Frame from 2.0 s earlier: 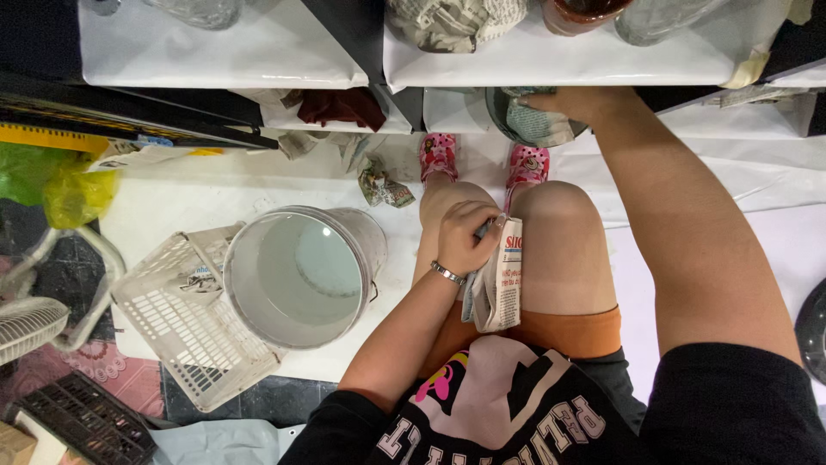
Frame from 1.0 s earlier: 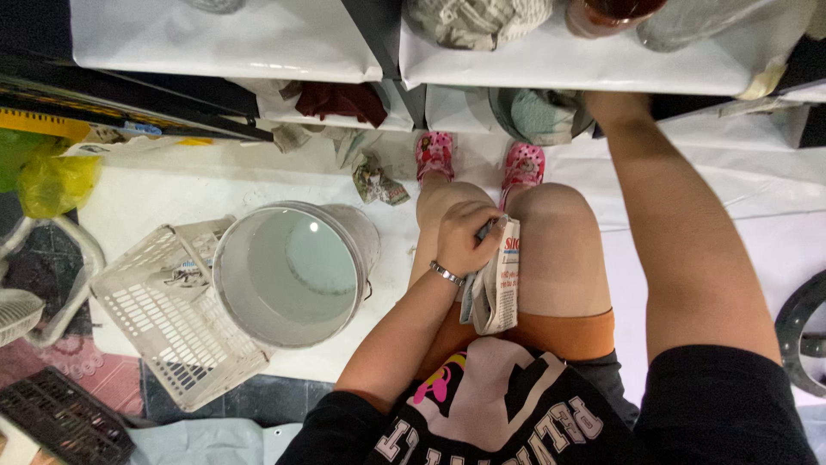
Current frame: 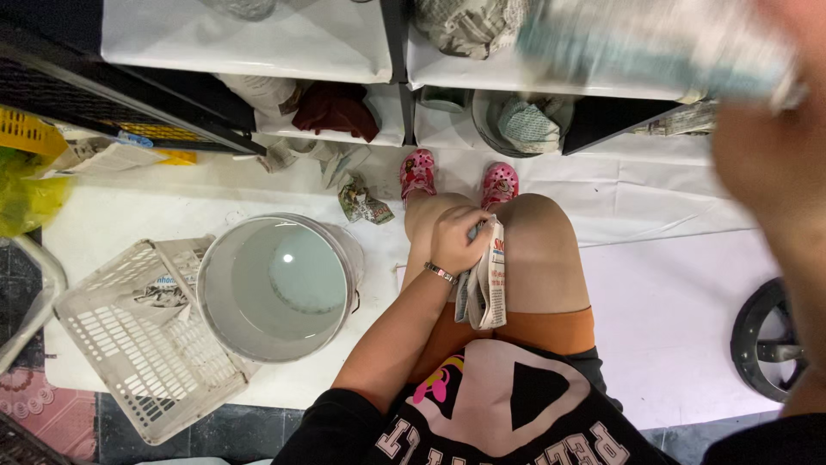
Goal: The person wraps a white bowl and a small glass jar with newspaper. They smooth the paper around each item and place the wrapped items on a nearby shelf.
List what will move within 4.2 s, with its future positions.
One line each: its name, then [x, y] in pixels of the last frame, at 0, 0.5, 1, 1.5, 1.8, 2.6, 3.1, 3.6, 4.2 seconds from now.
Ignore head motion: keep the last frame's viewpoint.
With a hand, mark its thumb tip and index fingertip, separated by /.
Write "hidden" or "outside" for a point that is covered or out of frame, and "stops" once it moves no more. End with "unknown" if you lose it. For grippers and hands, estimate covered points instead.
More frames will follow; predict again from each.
white bowl with blue pattern: [519, 121] [519, 121] [519, 121] [519, 121] [519, 121] [519, 121] hidden hidden [489, 163]
Sài Gòn newspaper sheet: [484, 275] [486, 272] [487, 275] [487, 273] [488, 275] [477, 306] stops
small bluish newspaper bundle: [529, 127] [529, 127] [529, 127] [529, 127] [529, 127] [514, 153] [519, 160] [533, 152] hidden
left hand: [489, 225]/[488, 217] [490, 223]/[488, 219] [491, 221]/[488, 218] [493, 218]/[489, 215] [492, 218]/[489, 216] [481, 152]/[473, 151] [488, 140]/[486, 135] [506, 123]/[503, 120] [425, 191]/[416, 191]
right hand: [676, 153]/[636, 130] [637, 108]/[594, 83] [605, 82]/[569, 54] [575, 81]/[546, 53] [561, 73]/[534, 46] [516, 141]/[525, 113] [516, 138]/[523, 119] [520, 145]/[533, 125] [531, 96]/[547, 81]

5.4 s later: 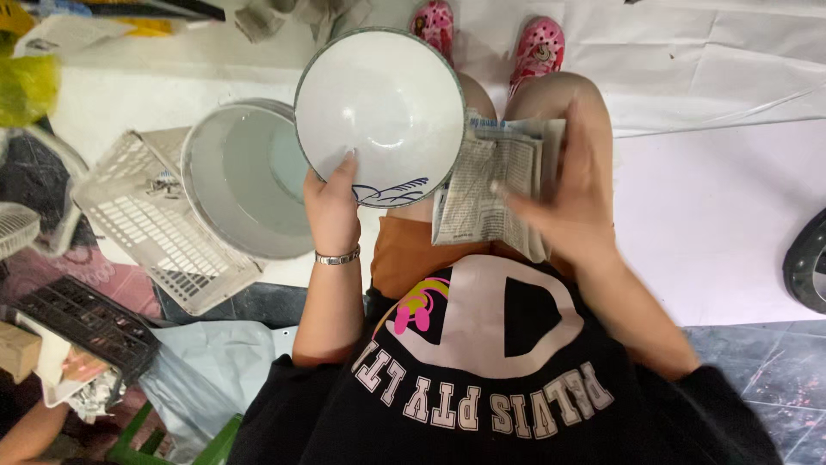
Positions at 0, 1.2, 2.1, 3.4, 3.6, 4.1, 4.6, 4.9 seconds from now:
white bowl with blue pattern: [379, 118] [474, 326] [474, 326] [474, 326] [474, 326] [483, 290] [571, 296] [778, 329]
Sài Gòn newspaper sheet: [494, 185] [487, 105] [530, 148] [428, 128] [440, 134] [380, 111] [438, 112] [529, 139]
left hand: [348, 157]/[346, 140] [388, 180]/[359, 136] [455, 161]/[415, 77] [370, 71]/[351, 23] [500, 186]/[533, 137] [463, 135]/[462, 95] [498, 189]/[519, 136] [544, 261]/[584, 228]
right hand: [505, 192]/[579, 106] [567, 230]/[567, 195] [581, 267]/[581, 216] [586, 227]/[580, 196] [581, 241]/[584, 207] [521, 228]/[533, 191] [637, 243]/[644, 229] [803, 264]/outside

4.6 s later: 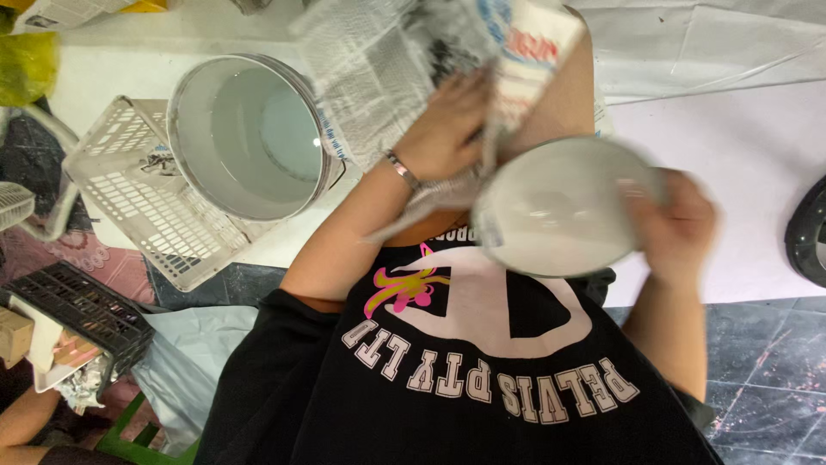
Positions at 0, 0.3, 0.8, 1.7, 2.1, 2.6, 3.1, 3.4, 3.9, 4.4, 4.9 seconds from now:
white bowl with blue pattern: [568, 207] [778, 225] [541, 149] [548, 143] [543, 140] [542, 139] [542, 138] [545, 145] [566, 127] [600, 124] [598, 140]
Sài Gòn newspaper sheet: [432, 84] [523, 111] [528, 127] [540, 151] [533, 148] [540, 147] [544, 151] [549, 146] [565, 142] [572, 145] [579, 147]
left hand: [493, 145]/[513, 88] [540, 218]/[580, 182] [568, 240]/[606, 236] [490, 141]/[482, 84] [477, 139]/[470, 86] [478, 139]/[470, 89] [480, 138]/[475, 86] [487, 145]/[464, 85] [489, 220]/[469, 218] [462, 246]/[452, 223] [509, 205]/[517, 204]
right hand: [633, 194]/[640, 180] [799, 201]/outside [607, 130]/[611, 105] [654, 187]/[730, 141] [628, 230]/[620, 225] [673, 244]/[655, 221] [540, 232]/[558, 204] [551, 212]/[534, 201] [551, 204]/[543, 184] [566, 206]/[562, 189] [533, 238]/[574, 213]

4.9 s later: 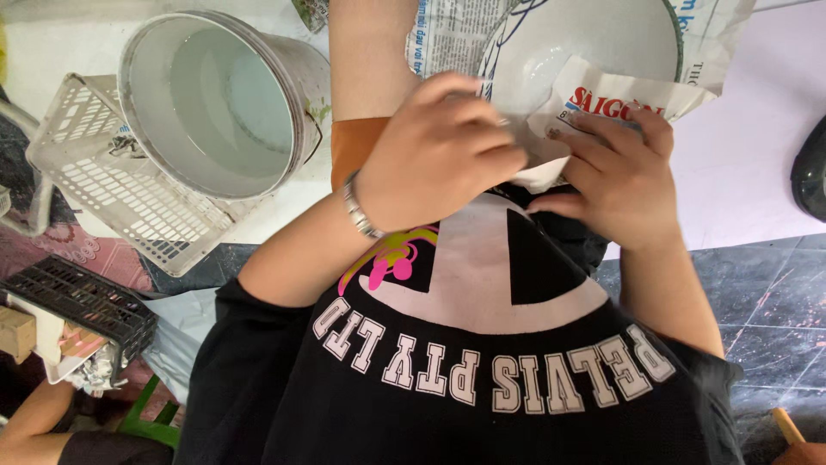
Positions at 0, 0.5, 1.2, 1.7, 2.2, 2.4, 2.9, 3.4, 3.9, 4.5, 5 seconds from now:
white bowl with blue pattern: [583, 67] [601, 61] [575, 71] [574, 68] [579, 104] [581, 107] [565, 91] [557, 74] [560, 90] [555, 86] [557, 81]
Sài Gòn newspaper sheet: [574, 90] [582, 82] [571, 87] [573, 82] [584, 100] [590, 103] [592, 92] [591, 79] [600, 86] stops
left hand: [495, 166]/[505, 164] [561, 135]/[577, 98] [520, 167]/[534, 141] [530, 168]/[547, 146] [526, 202]/[545, 175] [519, 194]/[542, 175] [471, 148]/[497, 139] [522, 175]/[543, 142] [515, 181]/[549, 170] [536, 190]/[546, 161] [528, 183]/[543, 158]
right hand: [528, 200]/[573, 168] [549, 155]/[556, 143] [598, 162]/[626, 156] [677, 98]/[648, 73] [693, 156]/[664, 141] [684, 166]/[676, 121] [539, 195]/[555, 174] [530, 185]/[548, 168] outside/[753, 41] [698, 115]/[675, 108] [709, 151]/[679, 130]

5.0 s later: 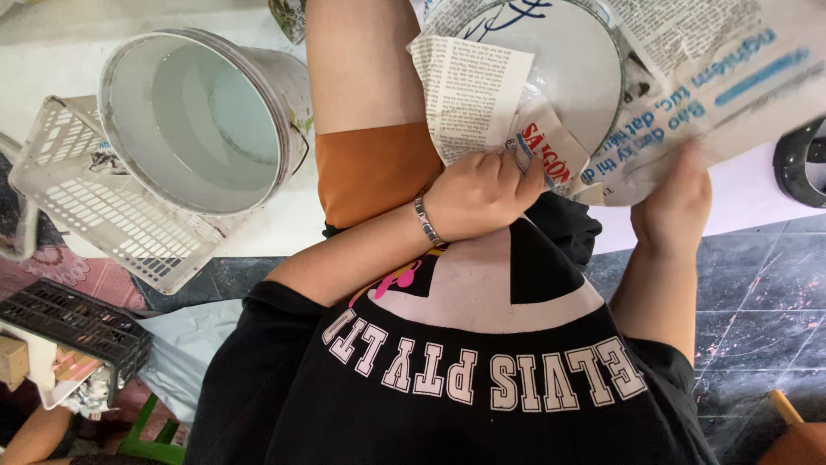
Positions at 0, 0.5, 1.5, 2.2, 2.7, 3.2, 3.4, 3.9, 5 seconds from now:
Sài Gòn newspaper sheet: [587, 80] [574, 75] [559, 76] [554, 75] [556, 70] [557, 72] [552, 73] [558, 70] [558, 84]
left hand: [519, 182]/[532, 157] [528, 175]/[537, 150] [525, 180]/[528, 160] [529, 167]/[570, 136] [540, 168]/[585, 138] [530, 166]/[588, 151] [532, 172]/[588, 157] [528, 174]/[583, 159] [462, 131]/[494, 124]
right hand: [695, 143]/[665, 123] [573, 174]/[557, 167] [539, 193]/[551, 149] [556, 172]/[570, 165] [583, 153]/[599, 144] [688, 59]/[719, 19] [621, 55]/[596, 39] [659, 43]/[655, 11] [538, 177]/[535, 160]

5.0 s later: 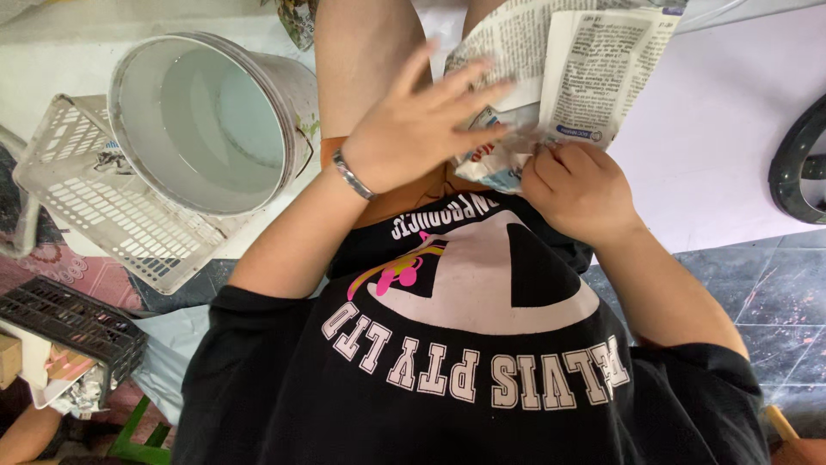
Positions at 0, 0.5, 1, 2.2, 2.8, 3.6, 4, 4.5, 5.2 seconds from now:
white bowl with blue pattern: [542, 98] [528, 84] [524, 86] [517, 90] [522, 82] [534, 99] [539, 100] [528, 104] [532, 108]
Sài Gòn newspaper sheet: [558, 93] [543, 80] [547, 82] [543, 87] [535, 85] [543, 101] [549, 103] [538, 108] [532, 111]
left hand: [464, 136]/[495, 129] [460, 124]/[438, 71] [467, 107]/[437, 41] [471, 118]/[426, 41] [470, 104]/[454, 12] [495, 192]/[480, 42] [482, 146]/[499, 54] [484, 148]/[492, 56] [481, 135]/[537, 51]
right hand: [537, 183]/[534, 166] [486, 174]/[507, 169] [488, 175]/[502, 177] [606, 117]/[607, 87] [540, 181]/[551, 132] [532, 185]/[523, 169] [518, 196]/[523, 169] [605, 145]/[608, 77] [547, 177]/[551, 157]

